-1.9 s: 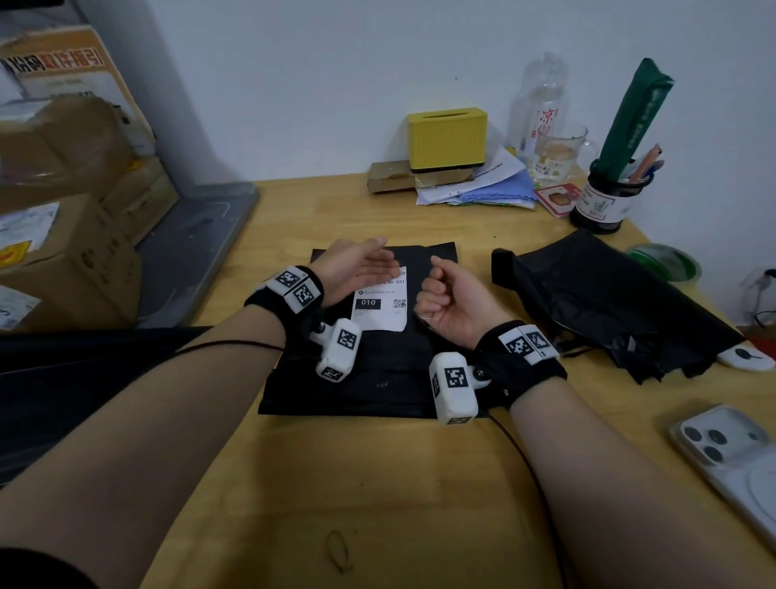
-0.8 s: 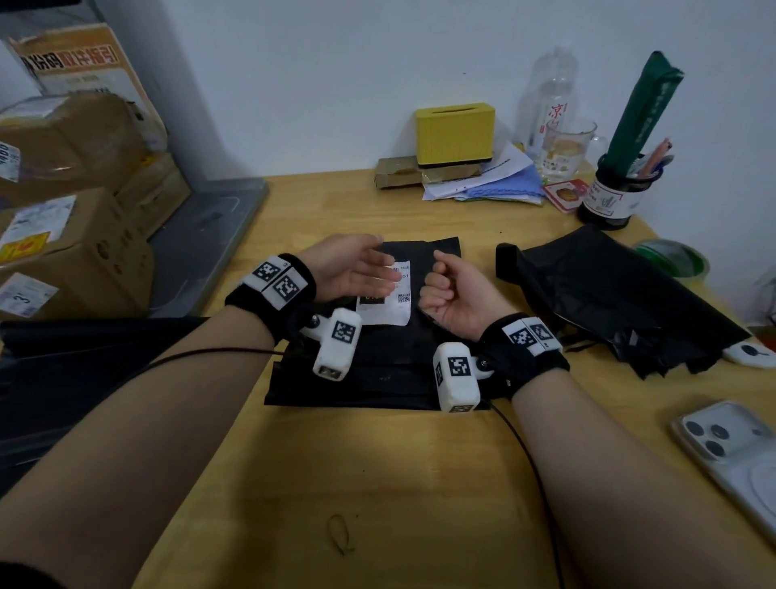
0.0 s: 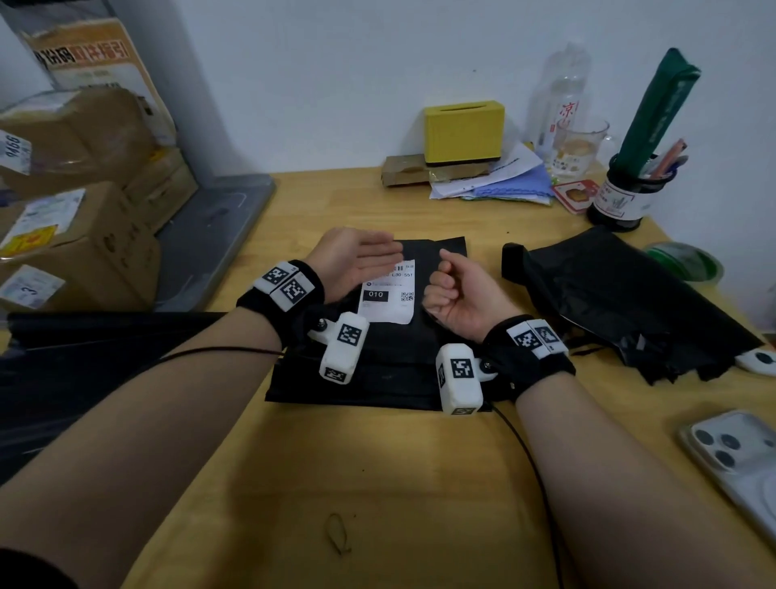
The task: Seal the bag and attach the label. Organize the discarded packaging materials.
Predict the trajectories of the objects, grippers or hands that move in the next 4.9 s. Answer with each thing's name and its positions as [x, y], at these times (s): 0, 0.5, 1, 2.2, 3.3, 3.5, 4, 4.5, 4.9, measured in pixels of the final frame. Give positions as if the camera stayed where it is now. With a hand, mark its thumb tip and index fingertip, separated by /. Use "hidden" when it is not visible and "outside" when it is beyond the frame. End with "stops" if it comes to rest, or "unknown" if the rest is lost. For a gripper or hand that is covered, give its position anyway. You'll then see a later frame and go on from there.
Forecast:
large black plastic offcut: [624, 301] [624, 301] [624, 301] [624, 301] [624, 301] [624, 301] [595, 263] [573, 234] [435, 256]
clear adhesive backing strip: hidden hidden hidden [416, 337] [432, 323] [440, 282] [444, 313] [447, 297] hidden
left hand: [375, 237]/[393, 245] [407, 269]/[420, 300] [420, 262]/[419, 300] [373, 254]/[374, 285] [414, 291]/[417, 299] [401, 270]/[403, 275] [431, 275]/[434, 281] [435, 281]/[437, 287] [426, 283]/[444, 284]
right hand: [437, 255]/[447, 271] [445, 253]/[455, 267] [444, 255]/[454, 270] [439, 255]/[449, 270] [505, 265]/[520, 297] [531, 271]/[545, 301] [551, 296]/[547, 310] [567, 258]/[570, 269] [471, 282]/[464, 265]

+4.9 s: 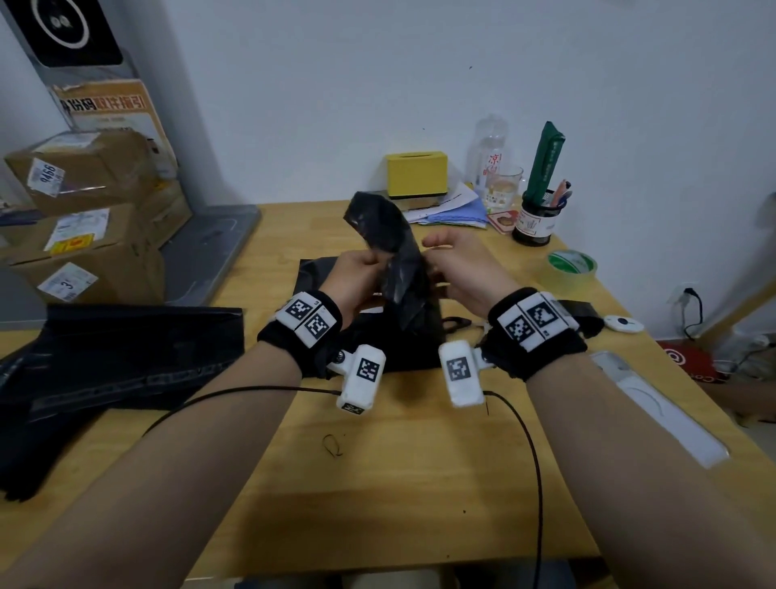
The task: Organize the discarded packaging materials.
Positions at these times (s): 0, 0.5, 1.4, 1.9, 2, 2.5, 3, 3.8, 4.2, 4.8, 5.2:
large black plastic offcut: [398, 255] [387, 293] [391, 268] [401, 283] [404, 283] [396, 282] [400, 282] [404, 283] [401, 284] [400, 287] [389, 262]
narrow black plastic offcut: [580, 317] [580, 317] [580, 317] [580, 317] [581, 308] [456, 280] [450, 307] hidden hidden hidden hidden
left hand: [392, 268]/[404, 267] [381, 272]/[393, 275] [387, 273]/[386, 277] [391, 291]/[395, 285] [395, 291]/[398, 285] [392, 285]/[390, 282] [399, 280]/[396, 275] [392, 281]/[388, 274] [384, 285]/[381, 277] [400, 284]/[403, 279] [376, 264]/[372, 254]
right hand: [422, 264]/[417, 251] [406, 285]/[404, 292] [386, 310]/[396, 318] [494, 306]/[518, 309] [495, 306]/[518, 311] [446, 251]/[439, 242] [435, 270]/[424, 271] [489, 341]/[515, 337] [498, 329]/[510, 335] [420, 280]/[416, 287] [433, 270]/[437, 276]

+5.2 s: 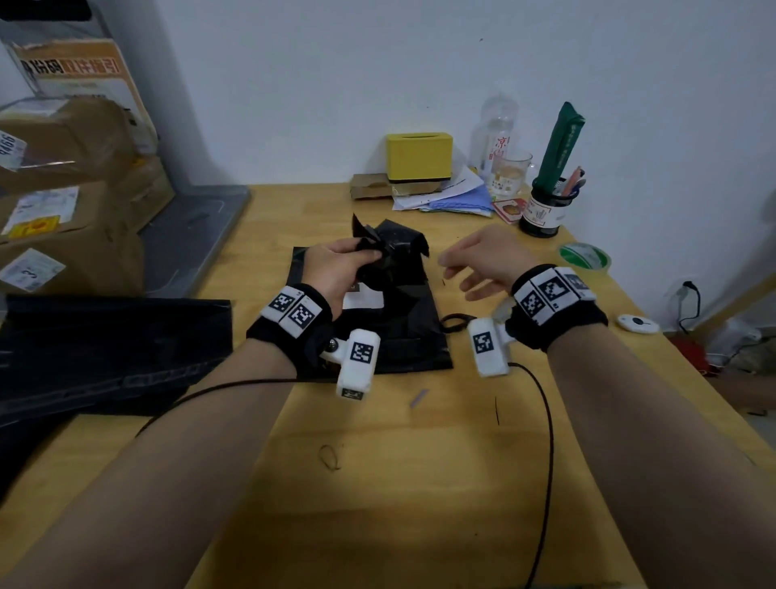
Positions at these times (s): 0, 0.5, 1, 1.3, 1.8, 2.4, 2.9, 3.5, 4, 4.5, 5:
large black plastic offcut: [390, 253] [384, 255] [386, 258] [389, 260] [392, 283] [399, 331] [404, 341] [385, 327] [368, 320] [365, 320] [379, 322]
small grey tape scrap: [418, 398] [418, 398] [418, 398] [418, 398] [418, 398] [418, 398] [418, 398] [418, 398] [416, 399] [434, 381] [465, 385]
left hand: [378, 256]/[373, 245] [370, 255]/[367, 252] [372, 259]/[369, 255] [376, 262]/[374, 256] [384, 274]/[392, 265] [379, 325]/[380, 321] [386, 334]/[388, 329] [359, 328]/[361, 324] [336, 327]/[339, 325] [336, 326]/[339, 324] [351, 322]/[356, 315]
right hand: [441, 264]/[444, 270] [449, 286]/[449, 279] [443, 282]/[451, 282] [437, 247]/[438, 254] [394, 269]/[392, 276] [458, 379]/[467, 386] [498, 425]/[513, 406] [491, 403]/[494, 408] [428, 406]/[438, 410] [437, 392]/[451, 395] [469, 393]/[497, 392]

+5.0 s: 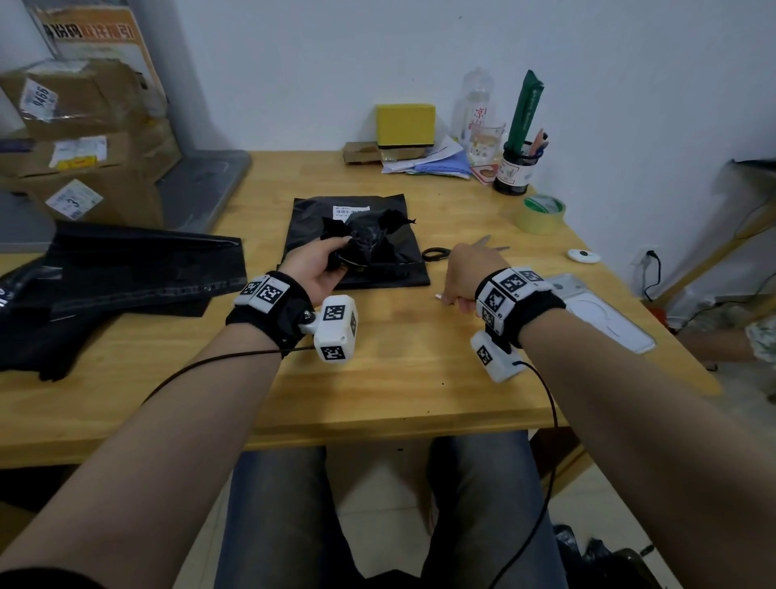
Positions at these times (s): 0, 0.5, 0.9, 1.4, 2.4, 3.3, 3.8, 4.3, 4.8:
large black plastic offcut: [370, 240] [357, 243] [364, 251] [322, 254] [319, 261] [350, 249] [358, 264] [371, 295] [484, 340]
left hand: [347, 238]/[351, 236] [335, 243]/[338, 243] [357, 245]/[358, 239] [329, 242]/[330, 249] [301, 270]/[302, 265] [338, 253]/[346, 237] [341, 258]/[337, 253] [359, 287]/[360, 277] [465, 342]/[476, 320]
right hand: [442, 298]/[463, 293] [439, 293]/[453, 291] [364, 226]/[370, 234] [332, 244]/[325, 252] [339, 326]/[347, 330] [348, 238]/[358, 242] [363, 235]/[351, 237] [380, 299]/[367, 275] [480, 358]/[483, 316]

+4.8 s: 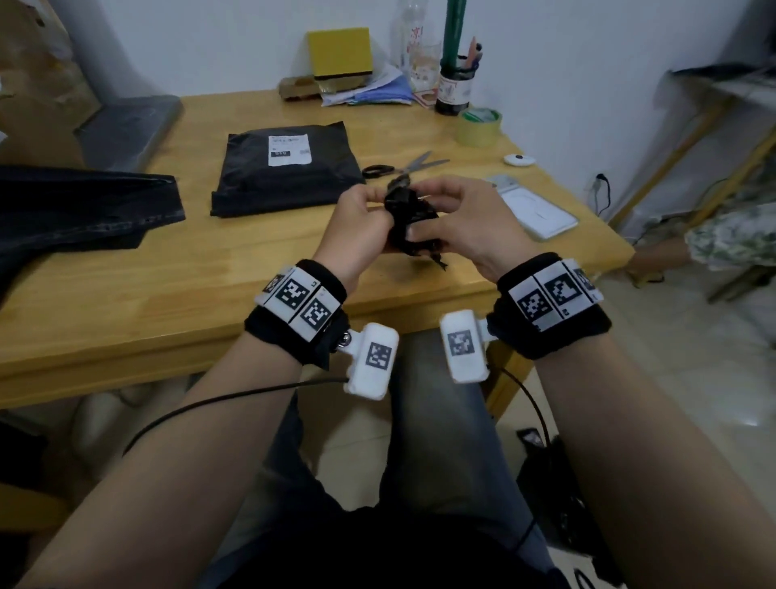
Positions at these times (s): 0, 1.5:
large black plastic offcut: [410, 221] [597, 476]
left hand: [392, 225]/[401, 203] [572, 407]/[586, 400]
right hand: [407, 237]/[407, 198] [593, 486]/[606, 492]

